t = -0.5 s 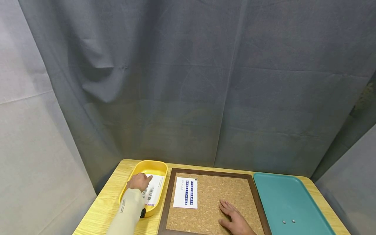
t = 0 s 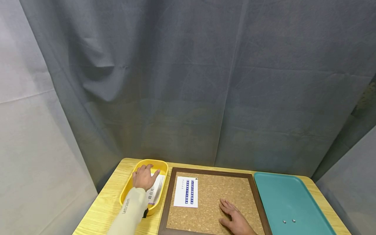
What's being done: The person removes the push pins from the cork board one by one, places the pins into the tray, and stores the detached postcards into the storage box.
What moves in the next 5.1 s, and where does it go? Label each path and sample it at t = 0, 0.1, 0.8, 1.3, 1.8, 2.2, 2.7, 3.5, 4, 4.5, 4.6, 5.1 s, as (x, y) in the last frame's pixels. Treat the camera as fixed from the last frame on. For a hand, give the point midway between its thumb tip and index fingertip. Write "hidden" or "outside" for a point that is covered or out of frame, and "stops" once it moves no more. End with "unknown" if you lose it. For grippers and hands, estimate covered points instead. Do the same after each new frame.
left hand: (163, 167) (167, 167) (186, 179) (195, 197) (198, 210) stops

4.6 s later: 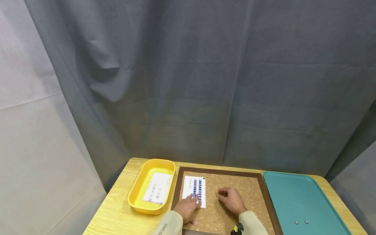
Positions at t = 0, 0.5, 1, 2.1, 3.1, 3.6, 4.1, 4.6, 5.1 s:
right hand: (224, 192) (218, 184) (214, 179) (208, 175) stops

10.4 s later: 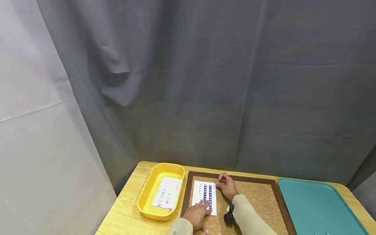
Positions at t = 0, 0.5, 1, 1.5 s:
silver push pin: (217, 182) (226, 186) (242, 192) (261, 201)
right hand: (223, 180) (231, 184) (246, 190) (265, 198)

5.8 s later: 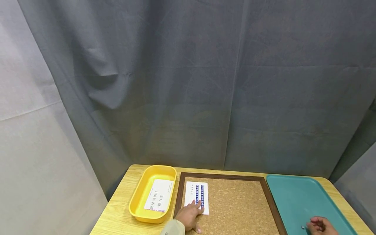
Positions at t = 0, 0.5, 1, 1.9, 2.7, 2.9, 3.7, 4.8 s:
left hand: (208, 217) (208, 217) (208, 217) (208, 217) (208, 217) (208, 217) (208, 217) (206, 206)

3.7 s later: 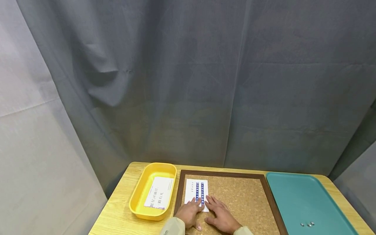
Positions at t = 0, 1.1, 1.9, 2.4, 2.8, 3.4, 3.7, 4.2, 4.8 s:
left hand: (208, 214) (206, 203) (196, 182) (195, 181) (196, 181) (197, 184) (196, 185) (196, 184) (196, 181)

